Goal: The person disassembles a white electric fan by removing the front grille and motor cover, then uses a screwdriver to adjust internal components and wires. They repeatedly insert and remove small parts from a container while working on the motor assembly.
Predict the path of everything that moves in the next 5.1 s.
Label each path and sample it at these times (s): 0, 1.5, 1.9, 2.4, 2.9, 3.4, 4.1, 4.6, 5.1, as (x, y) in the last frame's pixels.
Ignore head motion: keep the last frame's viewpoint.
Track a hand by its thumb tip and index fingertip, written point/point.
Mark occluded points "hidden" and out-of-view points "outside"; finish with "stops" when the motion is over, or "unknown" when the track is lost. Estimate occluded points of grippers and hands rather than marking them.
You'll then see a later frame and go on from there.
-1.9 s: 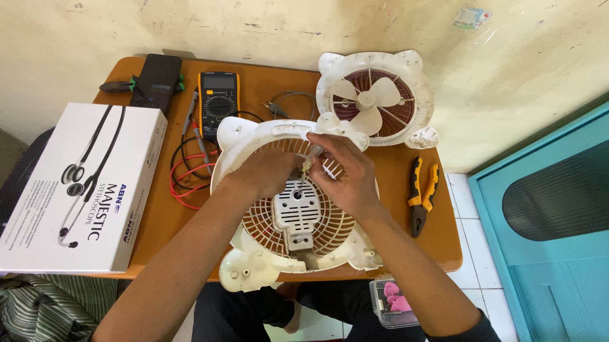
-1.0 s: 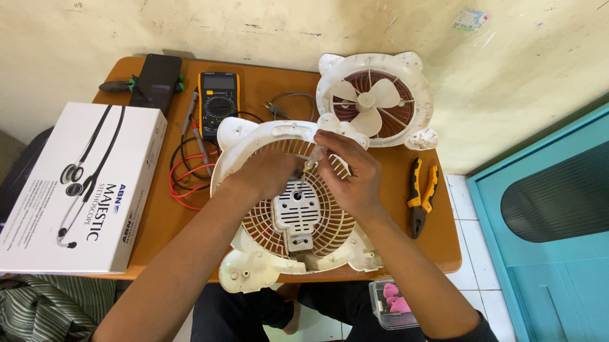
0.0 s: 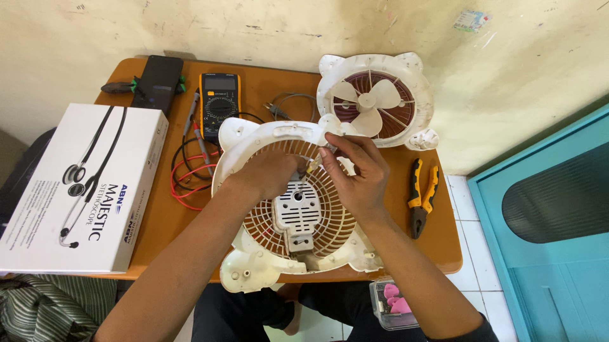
white slotted motor cover: (299, 208) (299, 208) (299, 208) (299, 208) (299, 208) (299, 208) (299, 193) (305, 180) (296, 157)
clear and yellow screwdriver: (318, 161) (349, 190) (431, 312) outside (483, 334) (379, 250) hidden hidden hidden
left hand: (279, 181)/(302, 172) (308, 183)/(315, 171) (386, 299)/(392, 286) (434, 325)/(439, 320) (449, 325)/(455, 314) (329, 203)/(327, 180) (282, 219)/(293, 168) (288, 207)/(292, 148) (268, 144)/(280, 154)
right hand: (324, 151)/(331, 135) (325, 197)/(327, 188) (401, 307)/(400, 288) (454, 333)/(452, 322) (460, 311)/(455, 295) (358, 208)/(343, 196) (303, 228)/(297, 167) (304, 214)/(303, 144) (311, 172)/(315, 149)

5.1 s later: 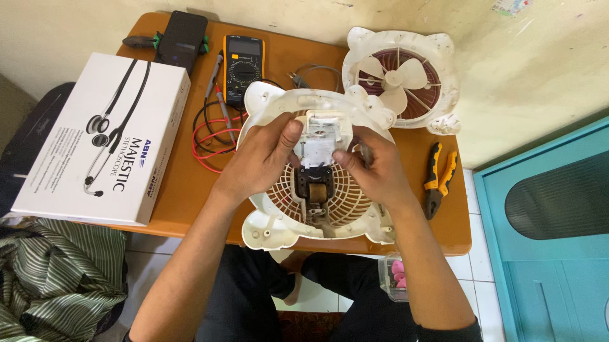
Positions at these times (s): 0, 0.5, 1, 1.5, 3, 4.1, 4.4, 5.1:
white slotted motor cover: (322, 139) (341, 123) (324, 134) (324, 137) (348, 124) (357, 133) (375, 115) (392, 38)
clear and yellow screwdriver: hidden (375, 145) (364, 155) (363, 158) (390, 149) (410, 171) (428, 147) (442, 53)
left hand: (299, 122)/(306, 134) (315, 149)/(312, 119) (307, 146)/(305, 124) (309, 148)/(312, 123) (306, 148)/(304, 142) (307, 127)/(315, 116) (357, 91)/(348, 110) (384, 19)/(367, 35)
right hand: (337, 156)/(342, 132) (364, 138)/(355, 133) (345, 159)/(346, 149) (345, 160)/(342, 151) (368, 133)/(368, 135) (393, 144)/(381, 140) (412, 119)/(404, 119) (420, 50)/(418, 47)

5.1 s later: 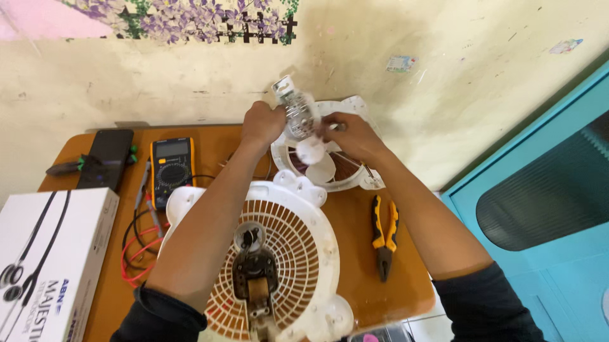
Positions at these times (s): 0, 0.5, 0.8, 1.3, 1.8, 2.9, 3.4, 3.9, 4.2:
white slotted motor cover: (299, 118) (315, 128) (314, 119) (311, 120) (298, 124) stops
clear and yellow screwdriver: (339, 126) (361, 106) (356, 104) (330, 121) hidden outside outside (341, 314) (290, 253)
left hand: (282, 108)/(275, 121) (295, 117)/(275, 133) (306, 140)/(293, 117) (303, 123)/(295, 127) (307, 243)/(300, 228) outside outside (267, 310)/(260, 274) (249, 298)/(261, 261)
right hand: (316, 130)/(318, 124) (345, 108)/(342, 107) (341, 101)/(342, 105) (321, 123)/(323, 117) (318, 261)/(316, 238) outside outside (344, 265)/(339, 256) (286, 218)/(280, 210)

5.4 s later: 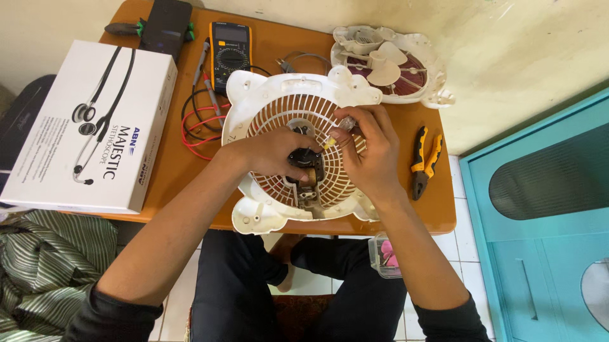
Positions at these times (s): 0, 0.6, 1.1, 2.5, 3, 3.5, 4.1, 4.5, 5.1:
clear and yellow screwdriver: (336, 136) (337, 136) (337, 132) (336, 137) (341, 142) (351, 144) (348, 155) (351, 175) hidden
black fan motor: (304, 165) (306, 164) (304, 169) (305, 169) (303, 171) (308, 171) (306, 167) (294, 173) (291, 172)
left hand: (304, 182)/(320, 150) (300, 181)/(315, 139) (289, 161)/(295, 124) (290, 166)/(317, 145) (296, 171)/(318, 144) (306, 159)/(307, 155) (307, 146)/(311, 140) (286, 153)/(303, 154) (288, 153)/(302, 154)
right hand: (334, 127)/(340, 110) (334, 130)/(339, 114) (330, 130)/(338, 115) (342, 131)/(348, 119) (360, 126)/(369, 116) (373, 115)/(375, 113) (371, 119)/(370, 120) (364, 139)/(363, 138) (332, 100)/(337, 89)

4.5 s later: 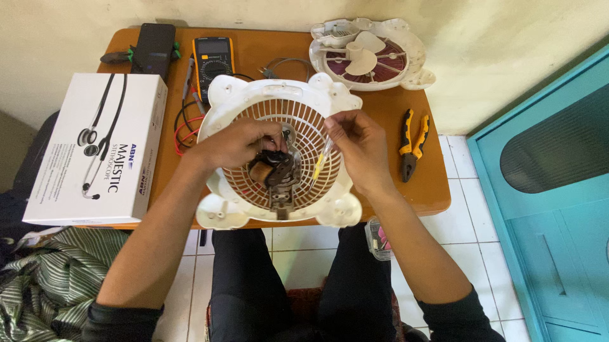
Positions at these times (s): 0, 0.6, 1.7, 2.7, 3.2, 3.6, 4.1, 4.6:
clear and yellow screwdriver: (322, 160) hidden (324, 116) (300, 137) stops
black fan motor: (272, 166) (270, 166) (285, 157) (288, 161) (287, 159) (288, 160) (287, 159) (287, 155)
left hand: (260, 147)/(276, 146) (264, 147)/(277, 147) (274, 187)/(290, 136) (291, 185)/(298, 153) (290, 184)/(299, 151) (291, 183)/(299, 151) stops
right hand: (328, 123)/(329, 123) (297, 91)/(302, 80) (324, 94)/(322, 79) (303, 134)/(298, 115) (302, 134)/(298, 118) (305, 135)/(300, 117) (307, 133)/(301, 116) (306, 129)/(299, 112)

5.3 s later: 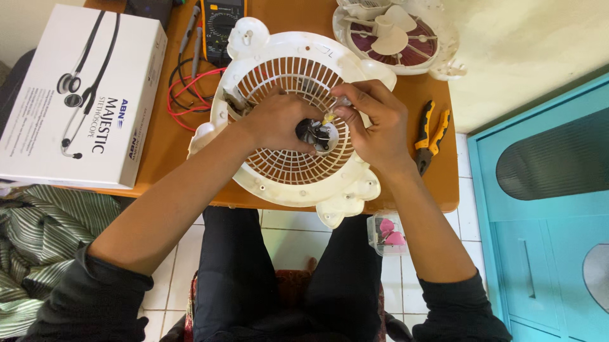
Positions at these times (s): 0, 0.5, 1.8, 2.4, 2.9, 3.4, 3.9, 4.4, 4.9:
right hand: (338, 107)/(335, 88) (325, 103)/(331, 81) (329, 108)/(335, 88) (333, 106)/(336, 85) (340, 106)/(337, 86) (337, 109)/(332, 89) (324, 118)/(326, 99) (332, 108)/(334, 90) (335, 107)/(340, 84)

